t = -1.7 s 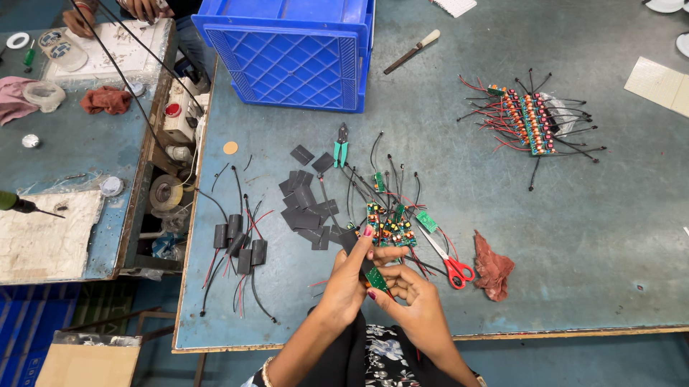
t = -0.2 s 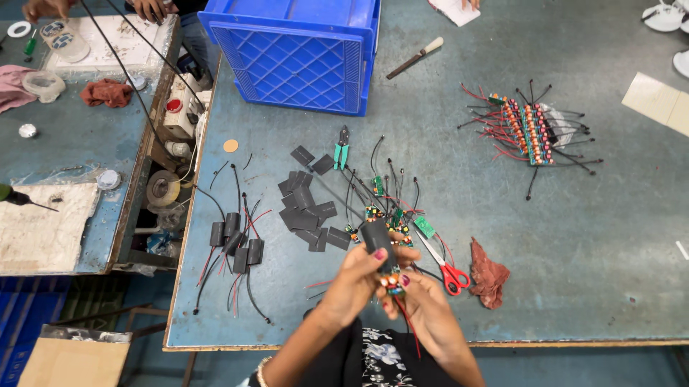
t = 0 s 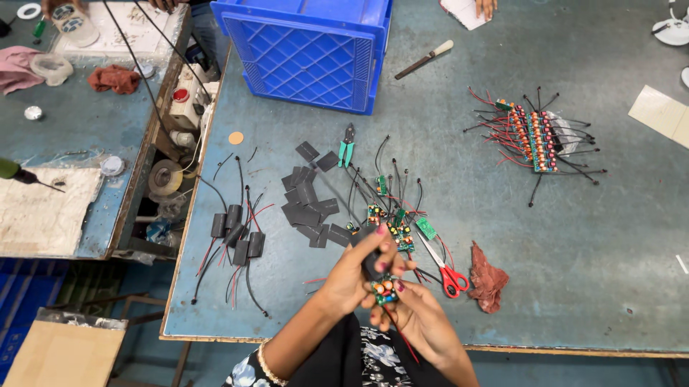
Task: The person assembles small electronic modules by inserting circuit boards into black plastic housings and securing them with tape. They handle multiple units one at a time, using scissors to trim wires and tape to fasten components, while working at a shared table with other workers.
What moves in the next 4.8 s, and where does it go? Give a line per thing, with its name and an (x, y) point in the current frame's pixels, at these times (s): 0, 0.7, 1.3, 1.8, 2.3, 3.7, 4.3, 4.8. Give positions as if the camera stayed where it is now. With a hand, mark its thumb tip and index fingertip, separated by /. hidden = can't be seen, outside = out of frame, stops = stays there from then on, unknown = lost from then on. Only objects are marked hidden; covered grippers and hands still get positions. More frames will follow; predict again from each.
black plastic sleeve: (371, 256) (413, 260) (448, 263) (400, 244) (421, 259) (430, 286) (450, 302) (445, 297)
green circuit board with red and black wires: (384, 290) hidden hidden (414, 266) (431, 284) (449, 320) (454, 312) (457, 320)
right hand: (401, 288)/(375, 291) (455, 264)/(457, 259) (451, 253)/(449, 249) (425, 283)/(419, 276) (438, 296)/(434, 295) (462, 325)/(459, 321) (470, 320)/(462, 320) (473, 327)/(467, 320)

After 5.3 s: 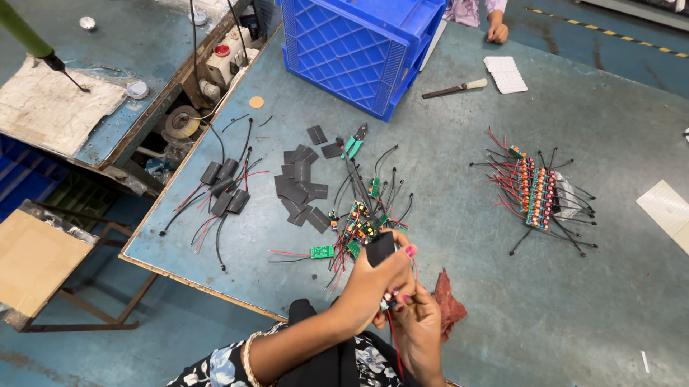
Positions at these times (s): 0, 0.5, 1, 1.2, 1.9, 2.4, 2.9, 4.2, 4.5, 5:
black plastic sleeve: (382, 257) (396, 267) (395, 274) (395, 273) (386, 280) (381, 294) (379, 292) (351, 254) (347, 255) (378, 261)
green circuit board with red and black wires: (389, 300) (413, 301) (415, 313) (412, 310) (413, 301) (406, 312) (403, 308) (370, 287) (369, 284) (390, 294)
left hand: (410, 251)/(407, 254) (409, 276)/(422, 254) (416, 300)/(427, 285) (403, 303)/(386, 240) (375, 293)/(368, 282) (370, 307)/(363, 299) (371, 307)/(370, 300) (362, 222)/(347, 260) (357, 224)/(357, 240) (378, 273)/(387, 256)
right hand: (401, 305)/(398, 288) (419, 309)/(408, 297) (425, 313)/(407, 298) (424, 315)/(418, 310) (421, 309)/(410, 294) (410, 308)/(402, 305) (410, 304)/(401, 301) (385, 293)/(376, 291) (385, 292)/(371, 289) (404, 296)/(393, 293)

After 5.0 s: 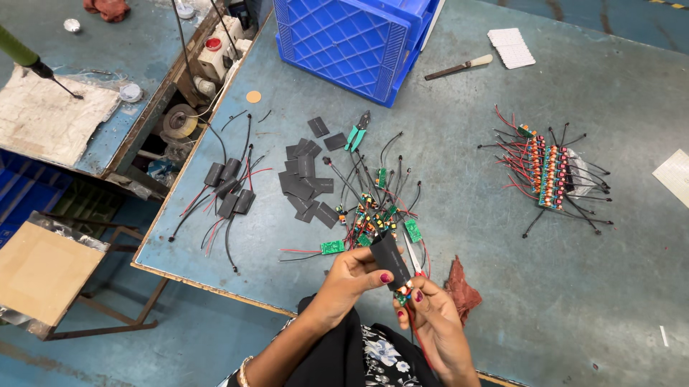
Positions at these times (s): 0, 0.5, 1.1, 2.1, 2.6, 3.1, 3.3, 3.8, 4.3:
black plastic sleeve: (390, 261) (385, 250) (395, 271) (378, 280) (376, 285) (376, 288) (374, 287) (369, 288) (362, 289)
green circuit board with red and black wires: (404, 292) (393, 280) (395, 306) (396, 304) (399, 312) (397, 314) (395, 314) (388, 313) (379, 310)
left hand: (391, 275)/(398, 255) (395, 268)/(384, 252) (385, 270)/(401, 255) (377, 280)/(368, 269) (378, 286)/(374, 280) (374, 292)/(372, 287) (369, 289)/(370, 285) (366, 292)/(363, 288) (361, 292)/(354, 281)
right hand: (419, 294)/(407, 290) (402, 292)/(399, 267) (405, 305)/(383, 300) (392, 311)/(392, 295) (384, 305)/(399, 316) (379, 308)/(395, 316) (377, 308)/(394, 314) (372, 308)/(387, 311) (366, 306)/(382, 311)

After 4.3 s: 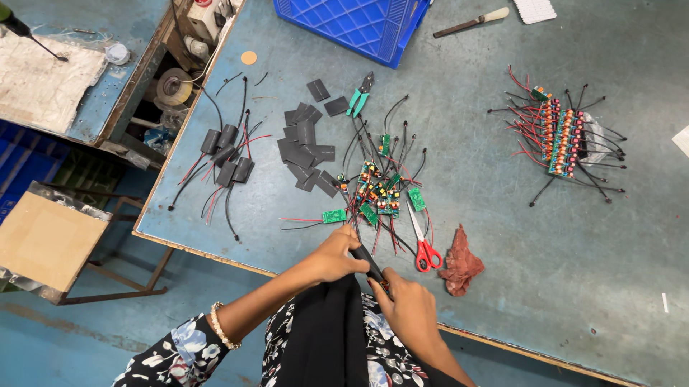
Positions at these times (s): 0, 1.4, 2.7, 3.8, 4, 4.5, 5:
black plastic sleeve: (367, 264) (381, 253) (374, 240) (375, 239) (373, 235) (365, 245) (374, 257)
green circuit board with red and black wires: (384, 286) (392, 275) (386, 266) (385, 272) (384, 273) (381, 273) (388, 287)
left hand: (366, 267)/(359, 256) (381, 208)/(390, 217) (381, 201)/(383, 214) (390, 209)/(383, 240) (393, 215)/(392, 236) (378, 201)/(372, 232) (396, 225)/(383, 255)
right hand: (370, 282)/(387, 286) (395, 289)/(392, 270) (395, 264)/(383, 262) (398, 274)/(401, 256) (396, 273)/(393, 265) (389, 278)/(395, 272) (402, 289)/(415, 291)

